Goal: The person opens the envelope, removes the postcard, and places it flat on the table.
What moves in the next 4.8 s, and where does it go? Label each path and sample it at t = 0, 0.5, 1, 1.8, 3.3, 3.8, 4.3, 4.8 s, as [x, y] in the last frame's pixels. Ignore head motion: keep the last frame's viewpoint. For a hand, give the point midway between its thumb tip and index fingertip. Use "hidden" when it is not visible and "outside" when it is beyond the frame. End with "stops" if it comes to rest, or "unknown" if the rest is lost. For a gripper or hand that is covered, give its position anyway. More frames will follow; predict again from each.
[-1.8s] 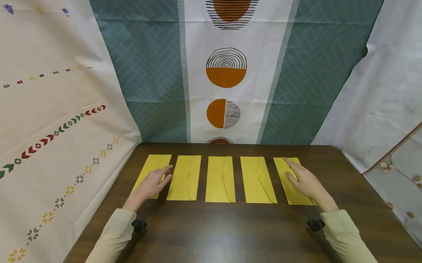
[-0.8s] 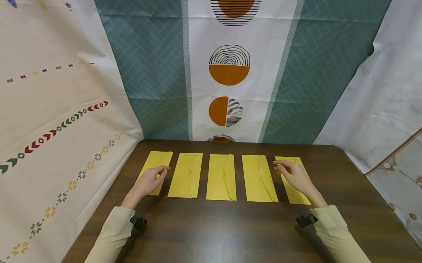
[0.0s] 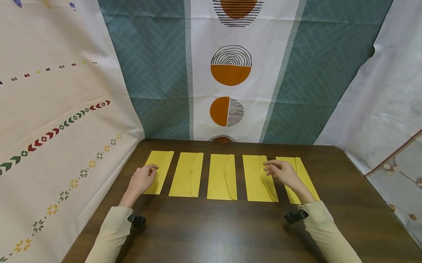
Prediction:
yellow envelope: [155, 171] [155, 171] [155, 171] [155, 172] [162, 163] [183, 166] [199, 165] [215, 167]
left hand: [154, 169] [146, 170] [142, 179] [143, 181] [151, 170] [171, 171] [188, 170] [204, 171]
right hand: [265, 165] [256, 163] [245, 163] [236, 165] [221, 167] [220, 167] [221, 165] [226, 166]

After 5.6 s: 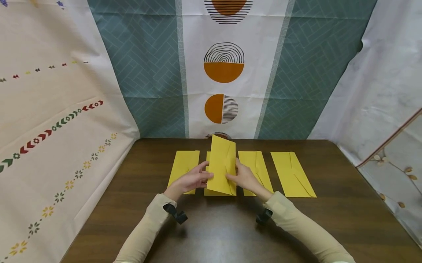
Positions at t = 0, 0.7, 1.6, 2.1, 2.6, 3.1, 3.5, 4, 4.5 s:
red postcard: hidden hidden [233, 162] [231, 158] [234, 158] [237, 158] [239, 157] [243, 166] [245, 164]
right hand: [230, 166] [237, 171] [241, 165] [245, 162] [243, 169] [238, 166] [239, 166] [245, 163] [248, 161]

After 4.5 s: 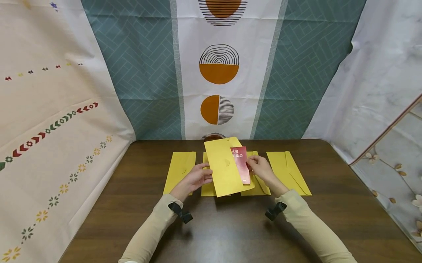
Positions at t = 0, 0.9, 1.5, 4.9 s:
yellow envelope: [222, 167] [222, 169] [223, 169] [155, 159]
red postcard: [241, 164] [247, 161] [260, 158] hidden
left hand: [211, 168] [209, 168] [207, 169] [141, 163]
right hand: [245, 161] [256, 155] [269, 154] unknown

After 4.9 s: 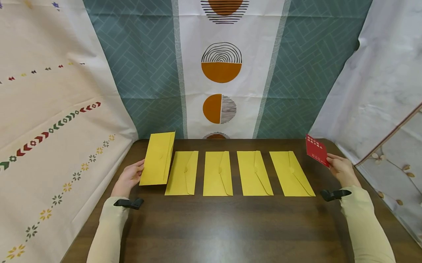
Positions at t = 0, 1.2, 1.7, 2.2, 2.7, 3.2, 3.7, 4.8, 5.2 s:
yellow envelope: [158, 159] [146, 169] stops
left hand: [143, 163] [128, 171] [129, 172] [130, 172] [130, 173] [131, 171] [134, 165] [162, 160] [170, 163]

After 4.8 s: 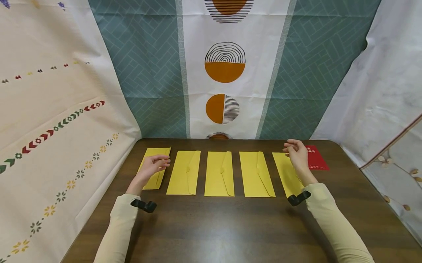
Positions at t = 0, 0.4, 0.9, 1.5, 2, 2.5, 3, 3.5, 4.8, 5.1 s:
yellow envelope: [184, 172] [184, 172] [184, 172] [184, 172] [184, 172] [184, 172] [184, 171] [186, 168] [210, 164] [212, 163]
left hand: [165, 159] [172, 162] [175, 166] [177, 173] [178, 176] [176, 177] [173, 176] [176, 169] [199, 166] [199, 166]
right hand: [288, 143] [268, 144] [241, 154] [213, 168] [194, 174] [191, 174] [193, 174] [194, 171] [218, 163] [225, 159]

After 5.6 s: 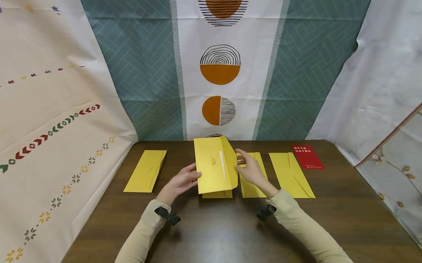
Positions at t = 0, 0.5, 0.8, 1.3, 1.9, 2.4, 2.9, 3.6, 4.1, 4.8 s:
yellow envelope: [213, 165] [215, 166] [217, 166] [224, 168] [223, 170] [221, 170] [219, 171] [215, 171] [210, 171] [201, 170]
white postcard with red characters: [222, 163] [225, 165] [229, 166] [236, 166] [238, 173] [238, 171] [241, 167] [246, 164] [254, 163] [266, 162]
left hand: [199, 168] [201, 169] [204, 169] [211, 171] [210, 173] [208, 173] [206, 174] [201, 175] [197, 175] [186, 173]
right hand: [233, 158] [231, 166] [229, 166] [233, 170] [238, 170] [242, 170] [247, 164] [255, 161] [263, 161] [275, 161]

